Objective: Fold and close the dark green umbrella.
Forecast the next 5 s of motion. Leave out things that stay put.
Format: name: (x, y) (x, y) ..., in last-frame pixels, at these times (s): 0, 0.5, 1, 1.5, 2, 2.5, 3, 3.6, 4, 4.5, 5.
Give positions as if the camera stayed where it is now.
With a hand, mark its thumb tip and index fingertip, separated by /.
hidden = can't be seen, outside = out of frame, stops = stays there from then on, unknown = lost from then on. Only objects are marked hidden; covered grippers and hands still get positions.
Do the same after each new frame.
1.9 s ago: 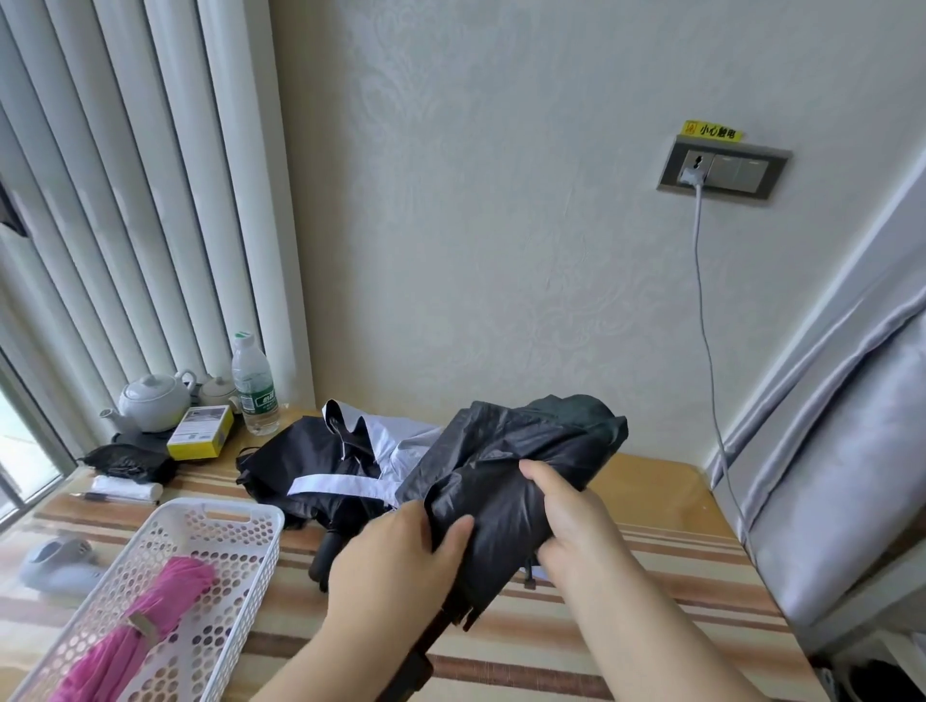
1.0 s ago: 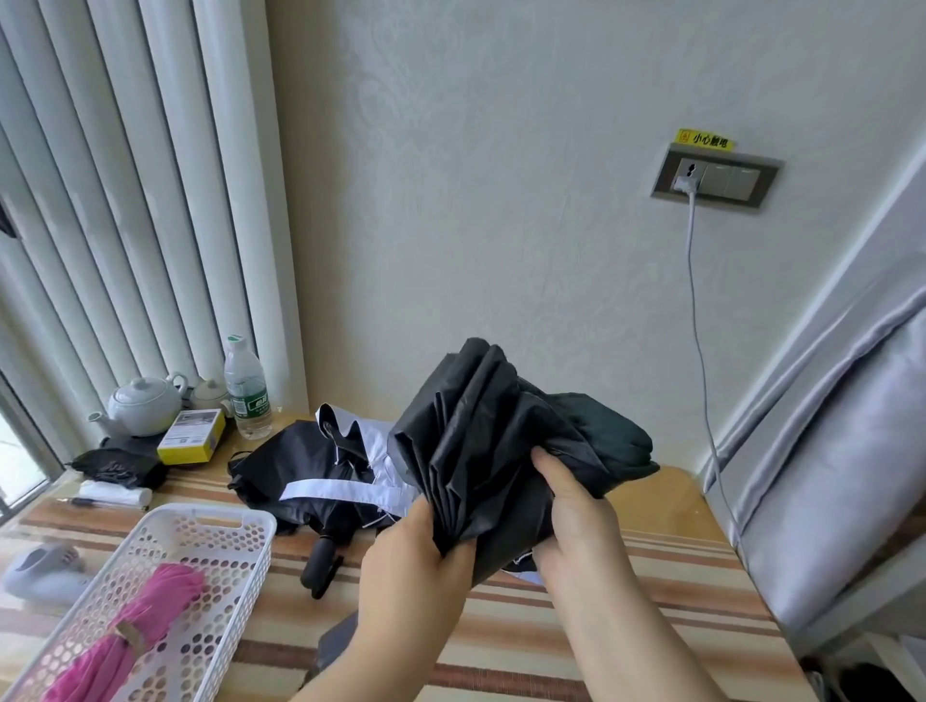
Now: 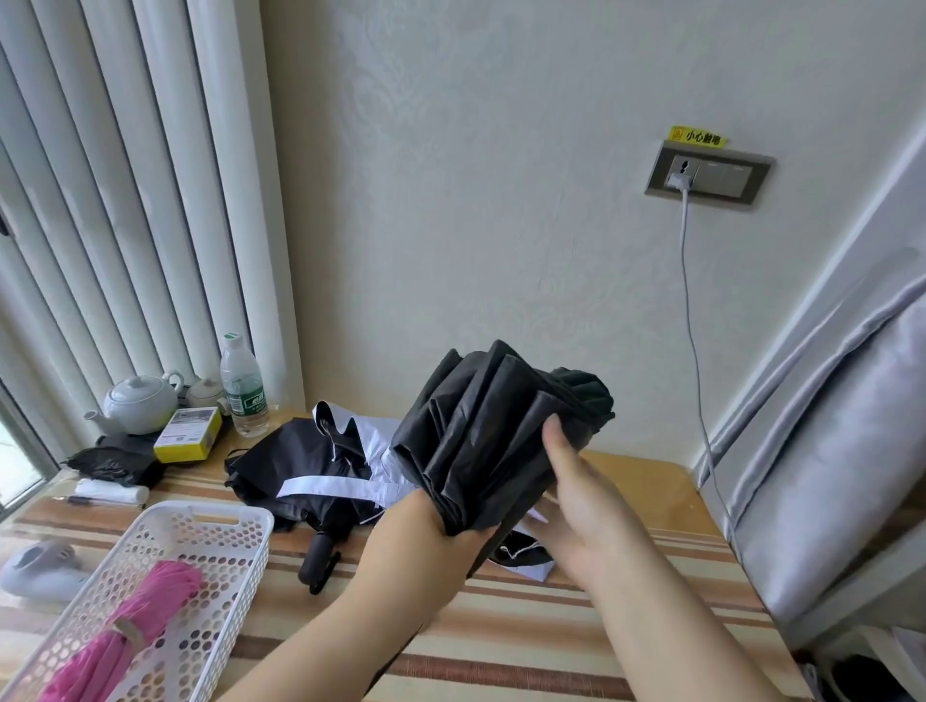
dark green folding umbrella: (485, 463) (488, 481) (508, 493) (521, 475) (499, 462) (500, 453) (491, 444) (487, 434) (495, 439) (494, 437) (482, 446)
left hand: (499, 501)/(478, 510) (466, 625)/(451, 582) (487, 553)/(476, 532) (483, 509)/(489, 509) (411, 580)/(482, 464) (437, 518)/(470, 420) (454, 515)/(469, 442) (448, 513)/(456, 427) (464, 483)/(466, 394) (451, 496)/(474, 405) (442, 537)/(454, 444)
right hand: (544, 415)/(509, 434) (534, 405)/(488, 429) (528, 452)/(503, 452) (582, 410)/(508, 420) (517, 457)/(614, 383) (505, 486)/(579, 373) (509, 466)/(516, 424) (556, 438)/(540, 433) (515, 420)/(523, 427) (490, 449)/(457, 409) (499, 447)/(496, 430)

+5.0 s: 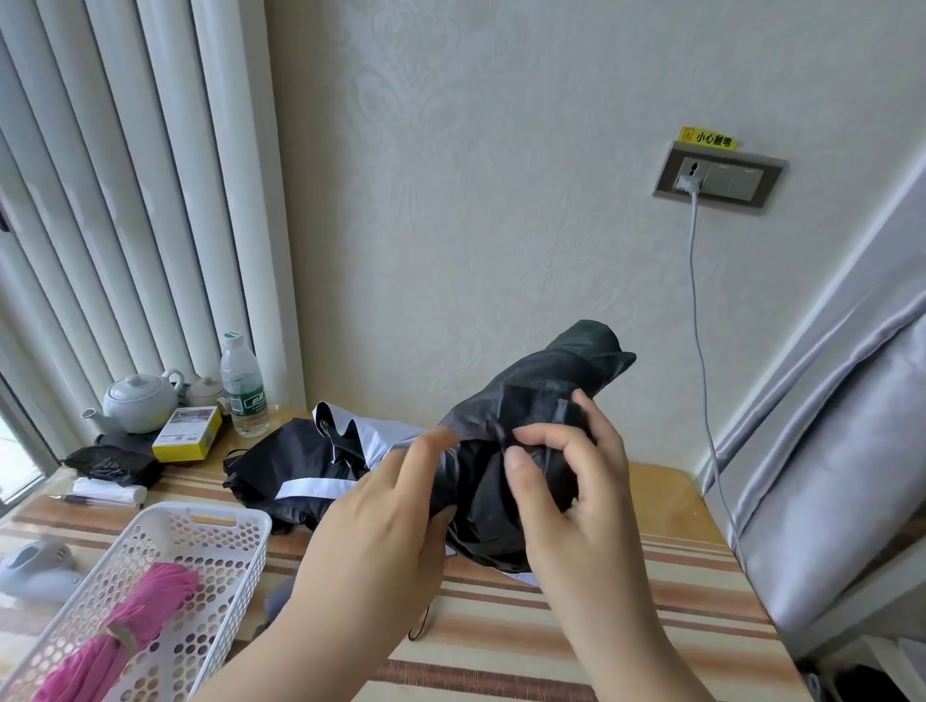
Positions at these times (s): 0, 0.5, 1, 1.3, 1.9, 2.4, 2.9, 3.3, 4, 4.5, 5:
dark green folding umbrella: (485, 456) (483, 461) (484, 463) (469, 470) (468, 464) (472, 473) (496, 490) (509, 495) (510, 499) (525, 494) (528, 492)
left hand: (442, 549)/(456, 453) (412, 544)/(452, 434) (409, 561)/(454, 464) (444, 496)/(439, 455) (444, 512)/(448, 508) (466, 543)/(476, 499) (511, 573)/(498, 526) (510, 555)/(497, 545) (509, 511)/(499, 523) (539, 541)/(533, 570) (554, 552)/(546, 550)
right hand: (502, 459)/(500, 440) (516, 430)/(510, 442) (531, 425)/(514, 428) (611, 388)/(621, 359) (579, 439)/(525, 419) (480, 445)/(570, 420) (478, 448)/(486, 448) (510, 429)/(521, 438) (529, 429)/(553, 431) (524, 431)/(505, 423) (519, 427)/(522, 420)

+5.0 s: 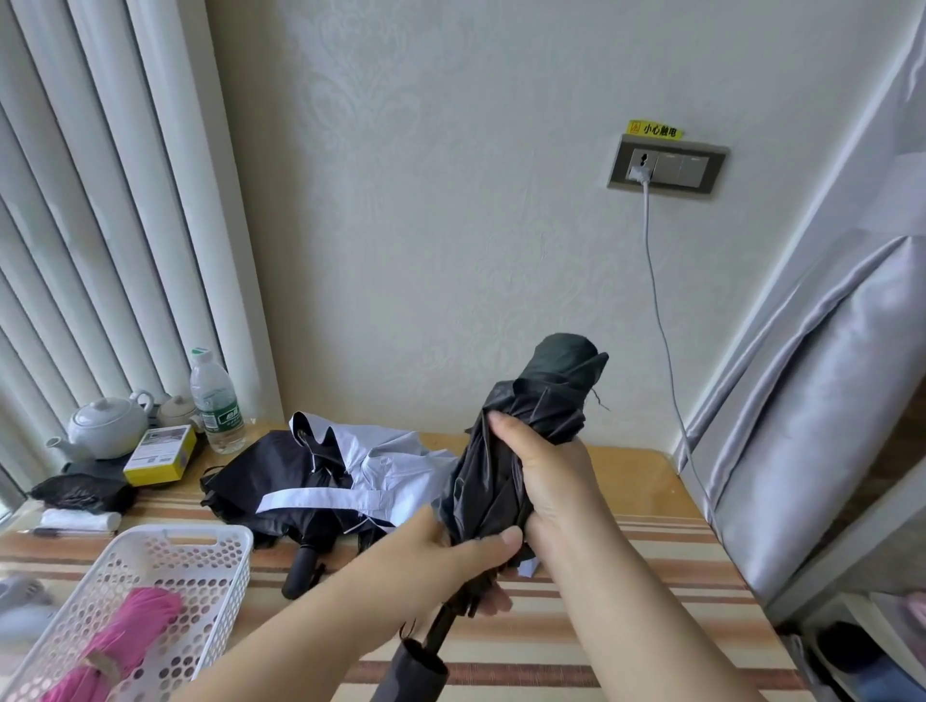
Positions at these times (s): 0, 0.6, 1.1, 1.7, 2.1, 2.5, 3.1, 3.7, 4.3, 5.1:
dark green folding umbrella: (496, 481) (506, 465) (505, 463) (507, 486) (496, 502) (469, 486) (460, 485) (412, 462) (386, 451) (375, 444)
left hand: (523, 535)/(517, 534) (521, 511)/(490, 500) (518, 539)/(507, 524) (544, 554)/(536, 565) (539, 572)/(541, 539) (505, 552)/(487, 573) (505, 499)/(483, 474) (448, 487)/(423, 442) (398, 457)/(386, 423) (386, 446)/(365, 412)
right hand: (485, 419)/(489, 412) (480, 400)/(494, 403) (462, 408)/(483, 421) (472, 413)/(479, 443) (458, 432)/(473, 459) (500, 397)/(477, 401) (464, 459)/(448, 450) (489, 486)/(490, 501) (505, 482)/(503, 483) (501, 495)/(494, 496)

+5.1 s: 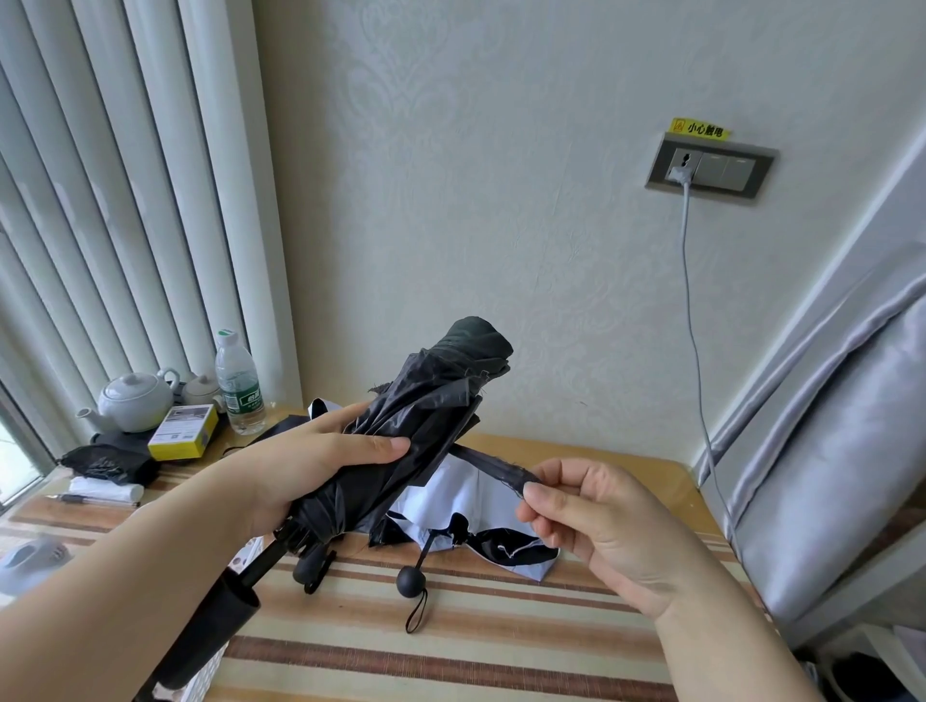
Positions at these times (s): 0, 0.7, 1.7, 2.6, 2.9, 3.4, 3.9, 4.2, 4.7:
dark green folding umbrella: (398, 437) (423, 484) (453, 525) (451, 526) (458, 504) (446, 526) (428, 523) (435, 535) (423, 533)
left hand: (408, 440)/(389, 404) (452, 505)/(464, 465) (407, 581)/(423, 522) (477, 554)/(449, 526) (470, 528)/(447, 500) (462, 551)/(474, 454) (445, 531)/(504, 468) (390, 593)/(468, 517) (423, 576)/(491, 473)
right hand: (525, 500)/(516, 499) (480, 518)/(486, 483) (477, 492)/(484, 501) (564, 428)/(549, 419) (528, 461)/(501, 446) (497, 473)/(460, 489) (503, 422)/(467, 446) (472, 475)/(462, 465) (497, 442)/(473, 458)

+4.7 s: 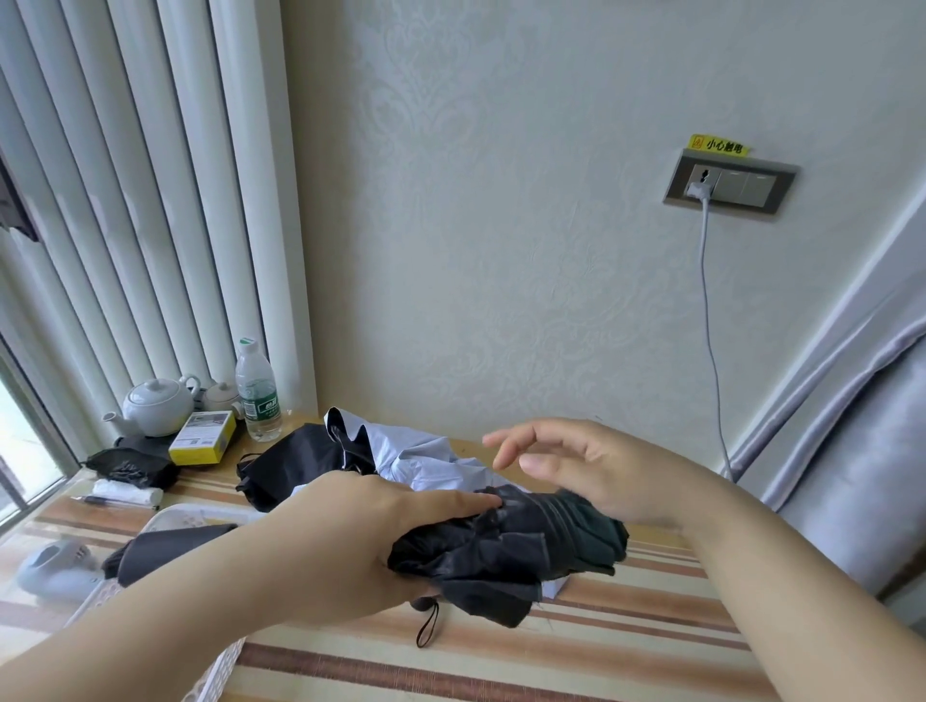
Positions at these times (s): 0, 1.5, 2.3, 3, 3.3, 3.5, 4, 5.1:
dark green folding umbrella: (441, 547) (473, 573) (483, 588) (412, 482) (408, 490) (409, 489) (418, 493) (421, 500)
left hand: (441, 591)/(510, 489) (393, 626)/(426, 584) (489, 615)/(520, 552) (447, 515)/(445, 478) (432, 520)/(446, 496) (434, 521)/(444, 490) (446, 531)/(459, 500) (445, 549)/(464, 510)
right hand: (515, 457)/(490, 472) (498, 630)/(502, 593) (519, 648)/(523, 615) (503, 501)/(503, 490) (481, 482)/(469, 489) (489, 490)/(482, 497) (518, 488)/(511, 503) (539, 515)/(578, 475)

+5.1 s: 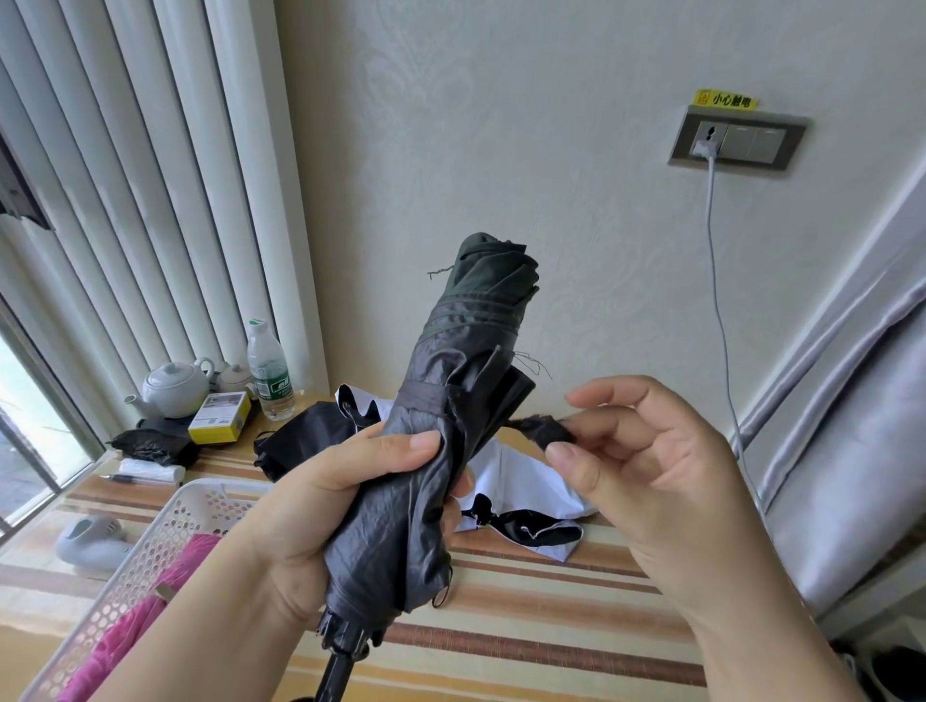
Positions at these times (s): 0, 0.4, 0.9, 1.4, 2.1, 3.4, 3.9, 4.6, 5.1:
dark green folding umbrella: (422, 441) (413, 418) (421, 421) (429, 424) (440, 429) hidden (453, 430) (448, 434) (454, 424)
left hand: (444, 480)/(466, 455) (428, 445)/(459, 432) unknown
right hand: (537, 455)/(573, 413) (621, 401)/(581, 391) unknown

